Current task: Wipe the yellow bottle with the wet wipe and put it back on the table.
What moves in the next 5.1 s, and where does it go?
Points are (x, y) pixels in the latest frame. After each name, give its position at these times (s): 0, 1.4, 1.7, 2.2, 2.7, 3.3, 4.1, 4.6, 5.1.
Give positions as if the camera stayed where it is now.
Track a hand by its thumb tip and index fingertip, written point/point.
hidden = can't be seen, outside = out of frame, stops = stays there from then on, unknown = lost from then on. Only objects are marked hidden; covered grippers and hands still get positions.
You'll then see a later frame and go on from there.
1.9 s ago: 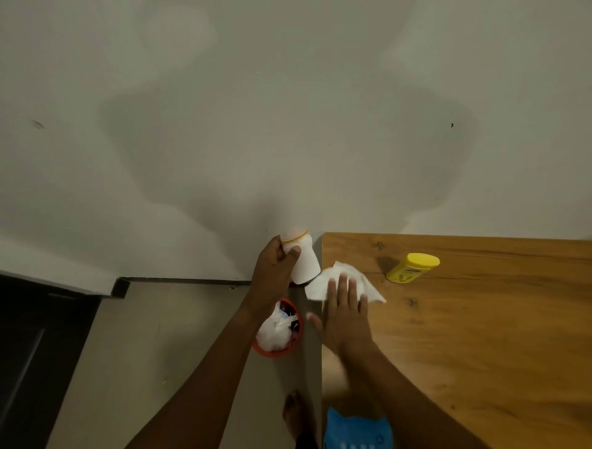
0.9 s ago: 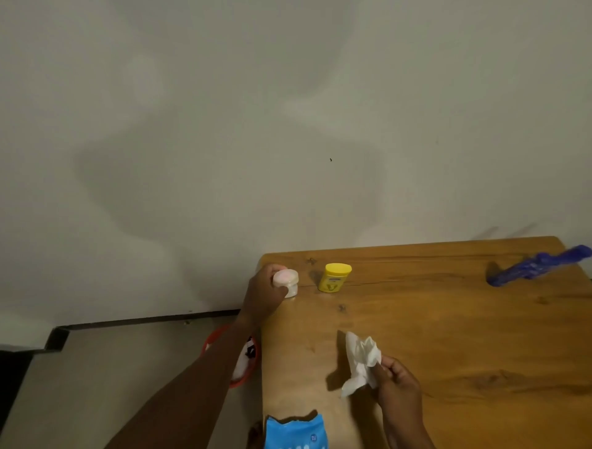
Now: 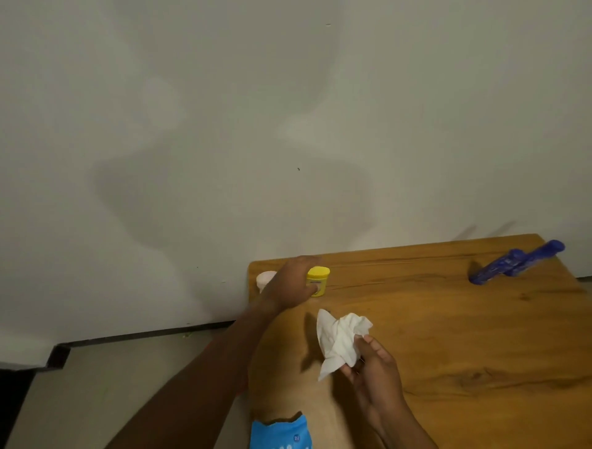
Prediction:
yellow lotion bottle: (318, 281) outside outside outside outside outside outside outside (579, 434)
white wet wipe: (339, 341) outside outside outside outside outside outside outside outside
left hand: (318, 285)/(321, 259) (461, 409)/(453, 384) outside outside outside outside outside outside (557, 361)/(571, 361)
right hand: (354, 340)/(348, 331) outside outside outside outside outside outside outside outside

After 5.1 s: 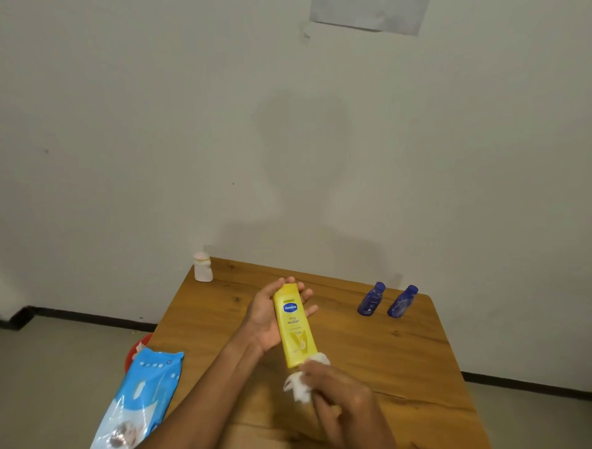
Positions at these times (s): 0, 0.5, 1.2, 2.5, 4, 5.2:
yellow lotion bottle: (294, 325) (284, 325) (296, 325) (303, 331) hidden (288, 307)
white wet wipe: (303, 379) (293, 345) (298, 383) (332, 297) (327, 283) (303, 304)
left hand: (291, 280)/(298, 282) (281, 277)/(291, 279) (295, 276)/(305, 271) (299, 277)/(321, 245) (309, 254)/(341, 260) (255, 247)/(292, 248)
right hand: (312, 389)/(301, 373) (294, 365)/(290, 348) (300, 394)/(285, 392) (342, 313)/(328, 297) (313, 287)/(313, 254) (305, 319)/(301, 289)

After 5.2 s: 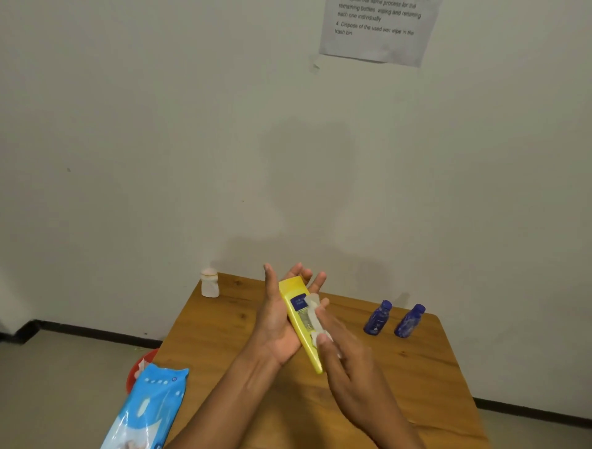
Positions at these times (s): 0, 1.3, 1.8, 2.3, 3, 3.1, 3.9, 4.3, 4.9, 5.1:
yellow lotion bottle: (301, 322) (330, 336) (313, 337) (320, 339) (303, 326) (294, 328) (280, 310) (285, 331) (283, 357) (275, 333)
white wet wipe: (317, 319) (330, 385) (320, 383) (322, 393) (343, 368) (362, 340) (276, 335) (296, 285) (294, 315) (267, 367)
left hand: (270, 261)/(305, 263) (369, 333)/(352, 307) (348, 319)/(327, 298) (313, 312)/(318, 291) (290, 299)/(305, 302) (284, 298)/(300, 301) (269, 283)/(301, 309) (268, 281)/(314, 296) (278, 294)/(322, 299) (256, 287)/(300, 293)
right hand: (319, 334)/(316, 303) (325, 361)/(317, 351) (313, 368)/(307, 360) (326, 370)/(323, 377) (341, 347)/(346, 346) (355, 334)/(354, 325) (271, 373)/(262, 336) (297, 307)/(294, 270) (284, 344)/(280, 309) (276, 386)/(250, 356)

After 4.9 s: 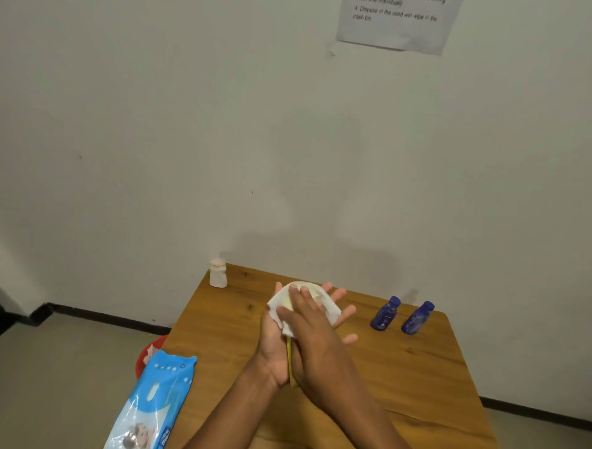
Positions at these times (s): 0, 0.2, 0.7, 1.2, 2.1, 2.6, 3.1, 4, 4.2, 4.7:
yellow lotion bottle: (290, 346) (283, 322) (280, 341) (271, 350) (276, 331) (300, 331) (299, 335) (297, 343) (303, 350) (289, 368)
white wet wipe: (302, 305) (275, 356) (265, 372) (287, 314) (300, 367) (304, 311) (306, 324) (318, 313) (318, 314) (318, 363)
left hand: (286, 284)/(330, 291) (264, 277)/(308, 284) (264, 296)/(304, 311) (269, 293)/(308, 306) (264, 279)/(299, 299) (312, 339)/(321, 326) (311, 344)/(313, 326) (315, 324)/(324, 316) (287, 290)/(314, 306) (284, 297)/(304, 329)
right hand: (292, 334)/(288, 299) (284, 374)/(258, 344) (271, 378)/(255, 373) (281, 330)/(275, 291) (326, 356)/(310, 359) (328, 347)/(309, 305) (319, 366)/(296, 314) (313, 362)/(311, 316) (314, 333)/(311, 304) (331, 358)/(309, 347)

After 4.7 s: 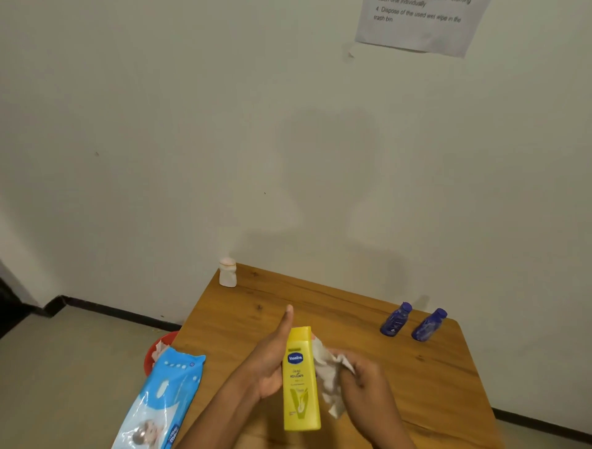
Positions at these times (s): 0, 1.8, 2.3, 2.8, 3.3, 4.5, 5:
yellow lotion bottle: (300, 377) (265, 351) (245, 312) (222, 263) (208, 267) (211, 268) (215, 271)
white wet wipe: (330, 373) (317, 406) (312, 381) (299, 272) (252, 288) (255, 288) (270, 293)
left hand: (296, 304)/(314, 337) (256, 295)/(257, 316) (251, 273)/(245, 283) (227, 252)/(218, 250) (214, 253)/(203, 255) (215, 257)/(207, 260) (219, 261)/(210, 262)
right hand: (342, 368)/(321, 356) (331, 409)/(320, 400) (328, 368)/(317, 370) (290, 277)/(290, 272) (244, 303)/(250, 289) (243, 301)/(252, 284) (258, 306)/(268, 288)

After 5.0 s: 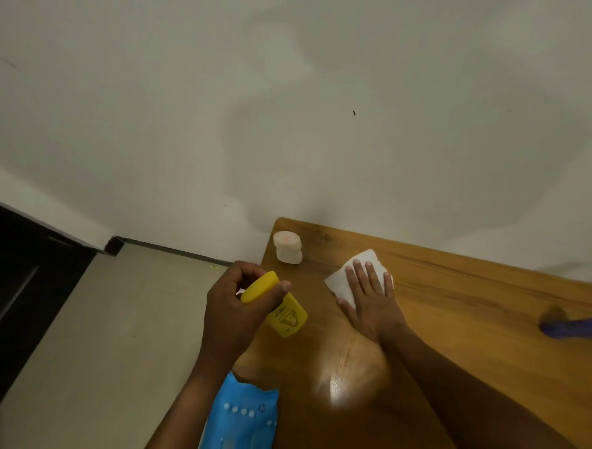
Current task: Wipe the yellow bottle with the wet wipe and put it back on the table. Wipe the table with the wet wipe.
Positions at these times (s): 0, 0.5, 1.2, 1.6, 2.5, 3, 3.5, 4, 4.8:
yellow lotion bottle: (278, 305) hidden hidden hidden (332, 247) stops
white wet wipe: (358, 277) hidden hidden hidden (441, 410) outside outside outside outside

